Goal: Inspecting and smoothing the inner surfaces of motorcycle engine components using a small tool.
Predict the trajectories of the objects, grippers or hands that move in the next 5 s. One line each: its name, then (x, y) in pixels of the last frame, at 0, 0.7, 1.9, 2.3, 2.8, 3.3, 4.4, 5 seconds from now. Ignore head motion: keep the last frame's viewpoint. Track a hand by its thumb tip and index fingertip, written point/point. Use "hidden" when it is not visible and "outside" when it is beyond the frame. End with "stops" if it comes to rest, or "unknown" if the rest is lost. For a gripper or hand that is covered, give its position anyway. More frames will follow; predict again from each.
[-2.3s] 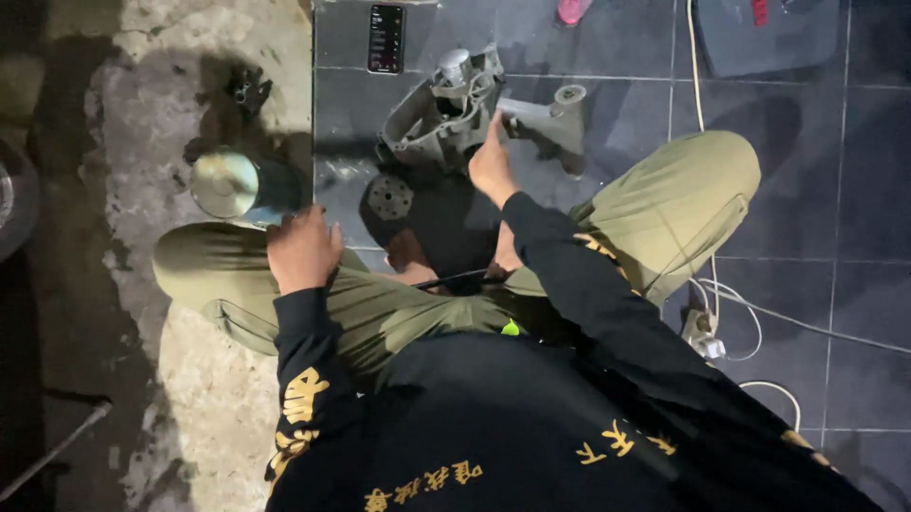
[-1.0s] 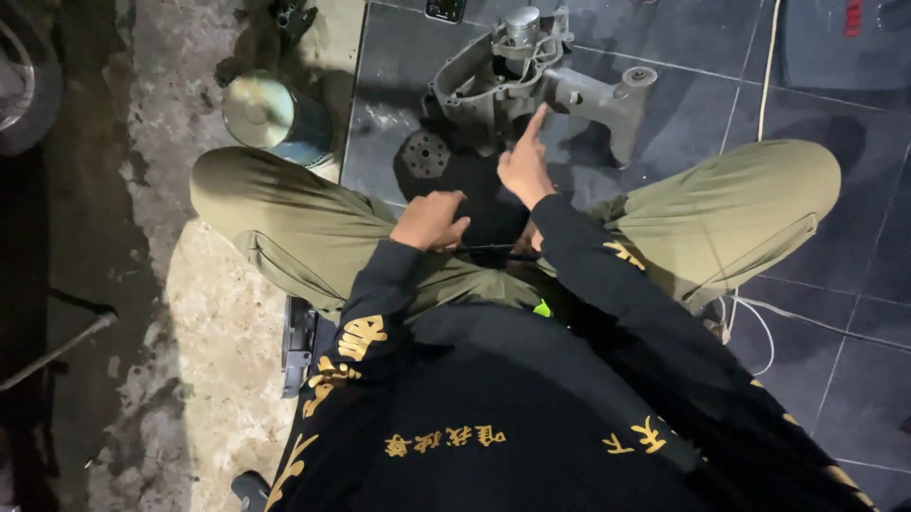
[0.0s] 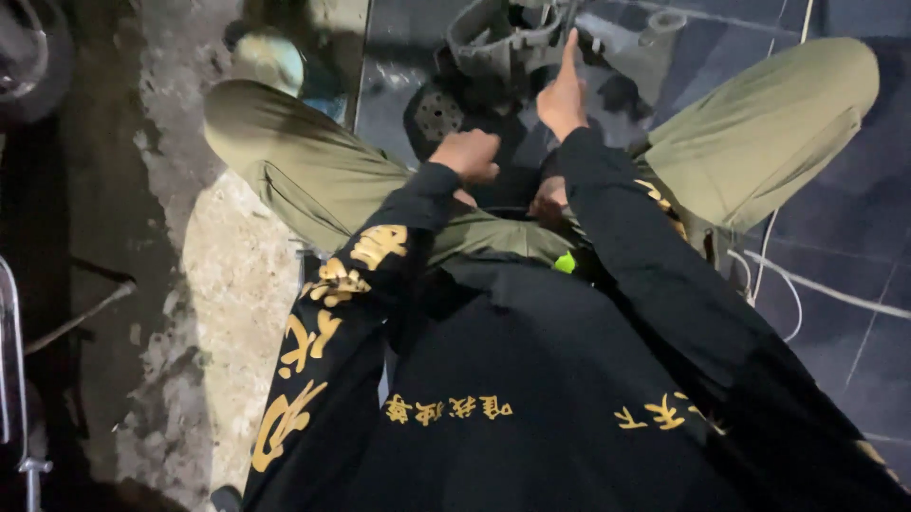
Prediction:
left hand: (490, 165)/(483, 157) (533, 198)/(524, 189) (505, 196)/(499, 186) (510, 192)/(501, 191) (510, 192)/(502, 186) (509, 190)/(506, 183) (508, 187)/(505, 178) (507, 181)/(500, 180)
right hand: (546, 85)/(572, 36) (553, 87)/(579, 35) (554, 78)/(582, 24) (534, 99)/(569, 44) (545, 109)/(543, 60) (549, 90)/(578, 32) (544, 90)/(570, 35) (532, 87)/(566, 46)

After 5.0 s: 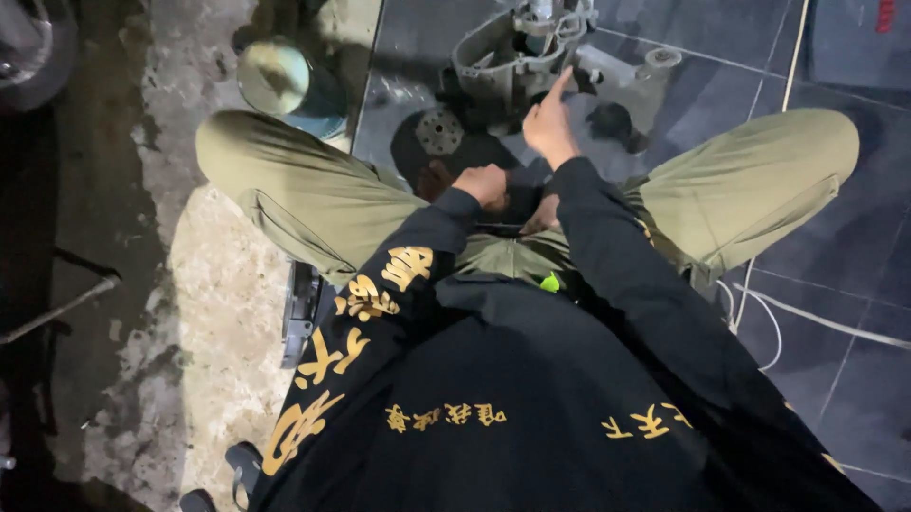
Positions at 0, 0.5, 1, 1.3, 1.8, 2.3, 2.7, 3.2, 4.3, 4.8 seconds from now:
left hand: (504, 196)/(496, 196) (503, 202)/(495, 195) (501, 200)/(495, 194) (500, 201)/(495, 192) (499, 209)/(493, 202) (502, 203)/(502, 166) (496, 202)/(505, 163) (493, 198)/(506, 161) (498, 202)/(495, 196) (497, 198)/(495, 196)
right hand: (533, 107)/(568, 70) (535, 122)/(570, 73) (536, 116)/(575, 68) (528, 121)/(571, 75) (529, 115)/(575, 63) (521, 117)/(573, 69) (526, 104)/(577, 54) (520, 117)/(566, 70) (537, 112)/(580, 58) (537, 110)/(578, 54)

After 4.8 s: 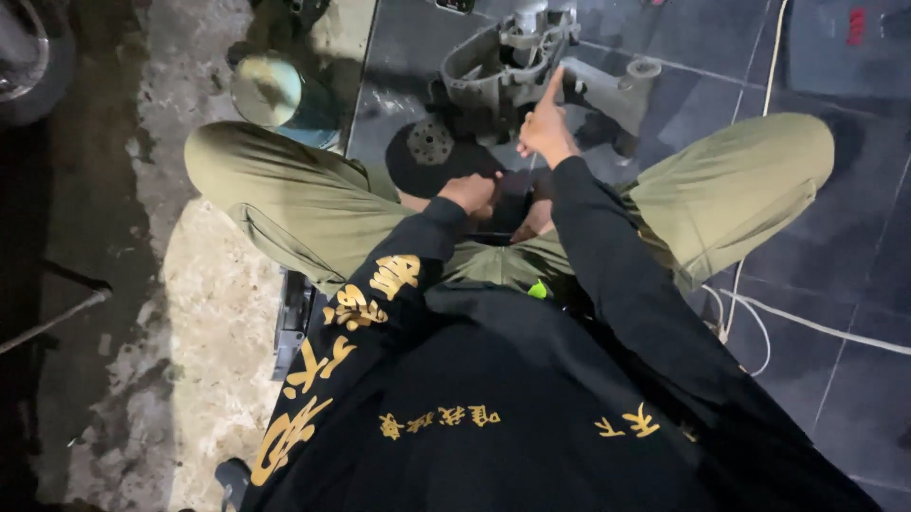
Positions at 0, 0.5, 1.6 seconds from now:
small thin dark smoothing tool: (559, 57) (552, 73) (552, 81)
left hand: (488, 208)/(486, 206) (492, 206)/(485, 203) (493, 206)/(502, 173)
right hand: (526, 122)/(564, 68) (517, 134)/(551, 90) (536, 107)/(556, 89)

